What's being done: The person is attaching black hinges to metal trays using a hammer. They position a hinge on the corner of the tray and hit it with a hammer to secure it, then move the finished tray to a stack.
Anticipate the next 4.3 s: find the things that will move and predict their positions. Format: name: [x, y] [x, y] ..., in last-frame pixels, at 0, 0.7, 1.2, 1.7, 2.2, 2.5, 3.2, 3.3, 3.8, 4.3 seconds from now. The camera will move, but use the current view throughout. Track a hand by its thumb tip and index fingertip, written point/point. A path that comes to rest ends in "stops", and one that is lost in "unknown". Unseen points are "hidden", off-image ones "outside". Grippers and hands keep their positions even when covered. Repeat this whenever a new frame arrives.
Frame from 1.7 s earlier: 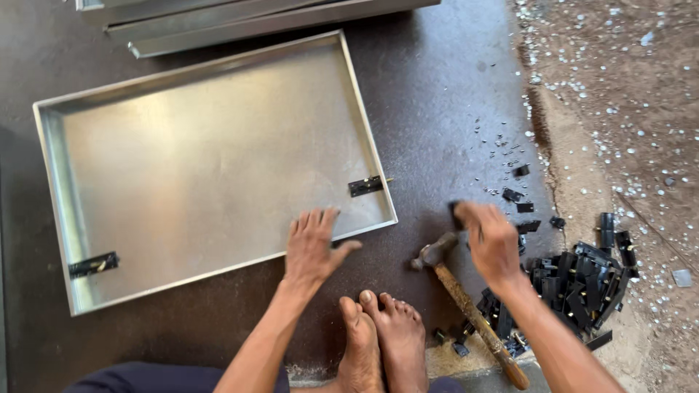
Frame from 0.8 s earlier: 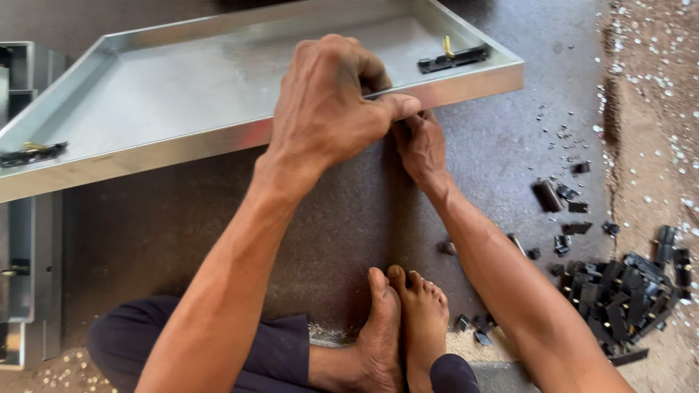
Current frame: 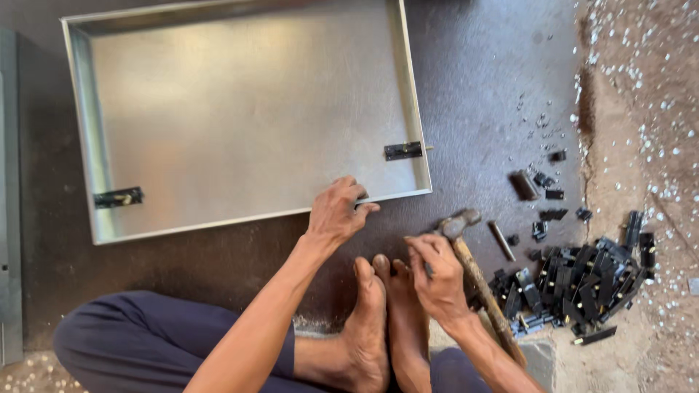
shallow silver metal tray: [249, 115] [260, 114] [260, 126] stops
wooden-handled ball-peen hammer: [479, 281] [478, 274] [467, 238] [458, 223] [447, 216] [462, 220] [560, 238] [584, 249] [521, 247] [637, 241]
thin steel punch: [501, 240] [501, 240] [501, 240] [501, 240] [501, 240] [501, 240] [501, 240] [507, 248] [416, 133] [410, 148]
left hand: [384, 207]/[365, 200] [382, 209]/[374, 200] [384, 210]/[378, 203] [388, 209]/[381, 202] [387, 210]/[380, 203] [398, 161]/[394, 158] [473, 216]/[482, 218] [497, 238]/[498, 238] [416, 142]/[421, 134] [403, 157]/[409, 144]
right hand: [417, 256]/[412, 242] [477, 296]/[503, 282] [476, 274]/[473, 281] [466, 258]/[464, 282] [460, 256]/[461, 277] [472, 265]/[469, 288] [543, 290]/[517, 302] [568, 302]/[541, 313] [523, 298]/[503, 317] [517, 274]/[507, 284]

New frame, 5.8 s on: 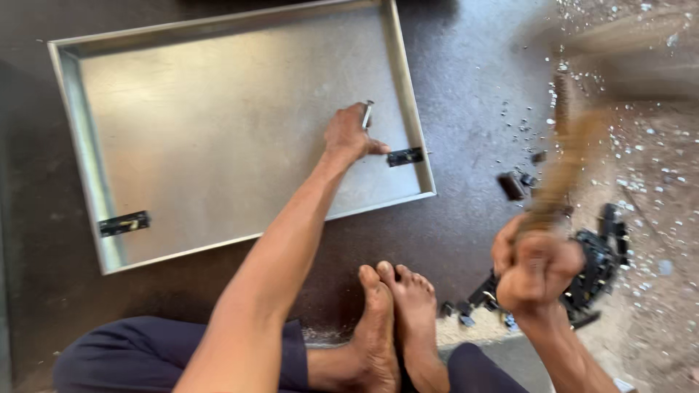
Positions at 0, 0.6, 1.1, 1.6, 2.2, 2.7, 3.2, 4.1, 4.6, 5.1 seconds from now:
shallow silver metal tray: [246, 131] [246, 131] [246, 131] [246, 131] [246, 131] [185, 195] outside outside hidden hidden
wooden-handled ball-peen hammer: [568, 169] [568, 226] [490, 269] [479, 253] stops
thin steel punch: [367, 114] [368, 109] [418, 210] [468, 309] stops
left hand: [385, 157]/[364, 129] [388, 157]/[365, 129] [415, 169]/[387, 151] [395, 166]/[377, 159] [265, 235]/[274, 243] [238, 286]/[223, 258] outside [95, 120]/[87, 101] outside [305, 82]/[307, 88]
right hand: [516, 250]/[494, 255] [514, 253]/[492, 250] [497, 298]/[507, 300] [423, 233]/[424, 211] [358, 232]/[355, 204] [327, 228]/[319, 222] [116, 280]/[98, 275] [349, 215]/[347, 204] [412, 252]/[412, 242] [464, 196]/[457, 170]

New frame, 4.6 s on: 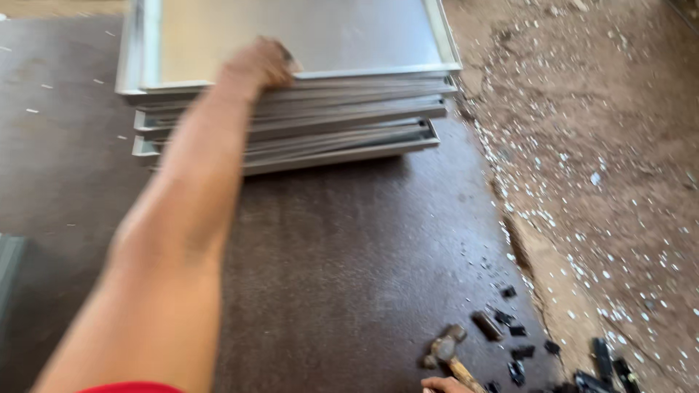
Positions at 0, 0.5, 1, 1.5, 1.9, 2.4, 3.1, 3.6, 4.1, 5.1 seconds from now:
shallow silver metal tray: [295, 27] [329, 163] [241, 308] [233, 355] [225, 331] stops
wooden-handled ball-peen hammer: [467, 380] [467, 380] [467, 380] [467, 380] [467, 380] [467, 380] [467, 380] [467, 380] [486, 381] [395, 258]
black hinge with brass pin: hidden hidden hidden hidden [366, 321] [330, 251] [336, 237] [344, 238] [348, 247] [345, 251]
left hand: [303, 75]/[290, 70] [298, 236]/[299, 241] outside/[295, 370] outside [371, 332]/[368, 312] [323, 267]/[321, 246] [332, 254]/[328, 242] [338, 254]/[334, 243] [345, 257]/[339, 247] [340, 260]/[336, 255]
right hand: [420, 382]/[419, 370] [440, 317]/[433, 293] [487, 368]/[489, 359] [571, 384]/[588, 387] [453, 300]/[454, 295] [463, 248]/[465, 248] [348, 259]/[358, 255] [362, 265]/[370, 259] outside/[505, 385] [414, 290]/[423, 315]

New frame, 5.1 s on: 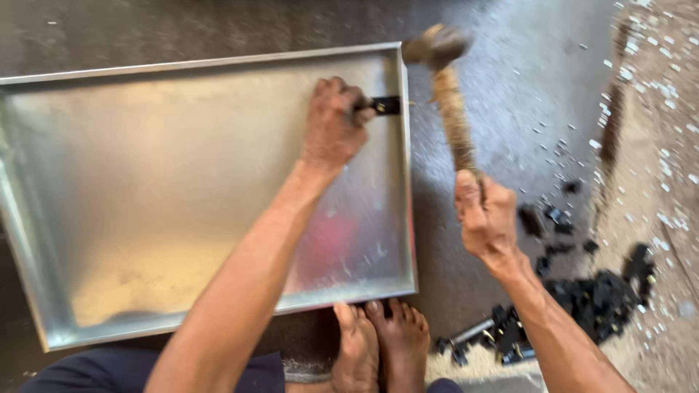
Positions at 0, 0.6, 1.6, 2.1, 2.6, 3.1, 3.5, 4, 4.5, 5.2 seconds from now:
wooden-handled ball-peen hammer: [457, 131] [570, 196] outside [466, 125] [633, 206] [518, 196] [655, 118] outside [488, 243] [505, 279]
thin steel punch: [473, 331] hidden [401, 75] [399, 67] [492, 152] [570, 225] stops
thick dark metal cylinder: [531, 221] [531, 221] [531, 221] [531, 221] [472, 151] [389, 53] [396, 69] [402, 59] [429, 127] [570, 182]
black hinge with brass pin: [380, 106] [395, 95] [395, 95] [395, 95] [395, 95] [395, 95] [395, 95] [395, 95] [400, 95] [405, 95]
left hand: [370, 111]/[364, 102] [487, 313]/[487, 300] [399, 82]/[405, 62] [392, 74]/[404, 58] [534, 205]/[556, 201] [396, 62]/[405, 41] [389, 74]/[398, 49] [389, 72]/[400, 47] [392, 115]/[402, 97] [387, 103]/[376, 96]
right hand: [469, 178]/[469, 206] [566, 253]/[544, 271] [639, 218]/[592, 223] [487, 183]/[497, 220] [622, 253]/[591, 277] [522, 246]/[507, 268] [584, 203]/[554, 214] [624, 188]/[574, 186] [497, 282]/[506, 291] [385, 302]/[389, 285]

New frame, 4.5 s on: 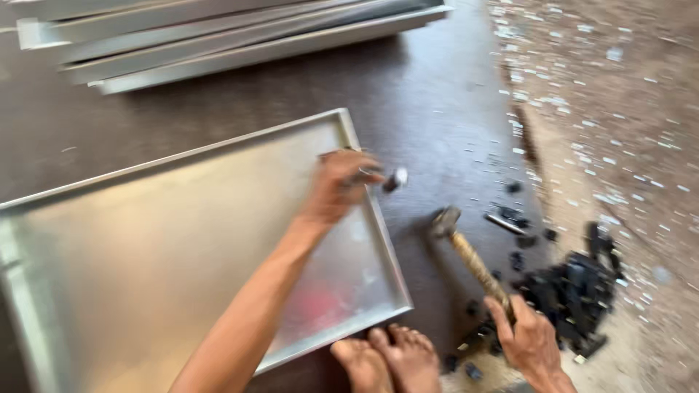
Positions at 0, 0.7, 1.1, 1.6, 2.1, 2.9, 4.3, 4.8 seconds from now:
shallow silver metal tray: [197, 267] [197, 267] [243, 268] [234, 271] [234, 271] [234, 271] [258, 274] [236, 294]
wooden-handled ball-peen hammer: [477, 270] [502, 301] [502, 301] [502, 301] [506, 241] [506, 231] [499, 256] [505, 260]
thick dark metal cylinder: [394, 179] [538, 201] [542, 215] stops
black hinge with brass pin: [361, 159] [368, 158] [356, 167] [356, 167] [369, 168] [368, 165] [364, 176] [364, 176]
left hand: [361, 175]/[365, 160] [357, 168]/[347, 164] [334, 335]/[320, 322] [320, 302]/[312, 290] [366, 180]/[355, 167] [355, 187]/[347, 174] [356, 358]/[336, 364] [329, 218]/[318, 213]
right hand: [496, 305]/[510, 314] [398, 351]/[400, 332] [499, 296]/[501, 287] [445, 291]/[458, 271] [499, 260]/[489, 230] [490, 245]/[488, 227] [481, 352]/[474, 335] [527, 284]/[540, 266]

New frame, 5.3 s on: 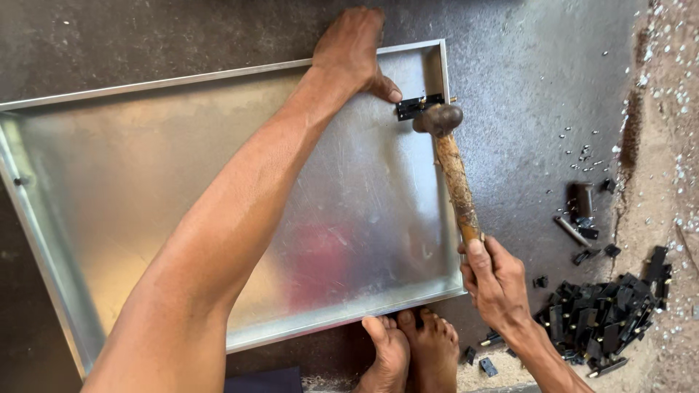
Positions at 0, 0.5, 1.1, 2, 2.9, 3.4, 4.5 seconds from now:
shallow silver metal tray: [246, 213] [248, 208] [250, 211] [247, 220] [235, 204] [245, 197] [202, 156]
wooden-handled ball-peen hammer: [458, 186] [472, 186] [462, 187] [521, 164] [494, 217] [484, 216] [493, 210]
left hand: [391, 104]/[372, 28] [394, 109]/[369, 33] [394, 112]/[368, 51] [393, 110]/[376, 24] [408, 98]/[386, 63] [334, 291]/[327, 279] [314, 257]/[295, 241]
right hand: [473, 248]/[460, 257] [479, 245]/[471, 274] [481, 249]/[471, 272] [505, 241]/[483, 254] [499, 267]/[494, 276] [491, 271]/[499, 259] [492, 237]/[498, 225]

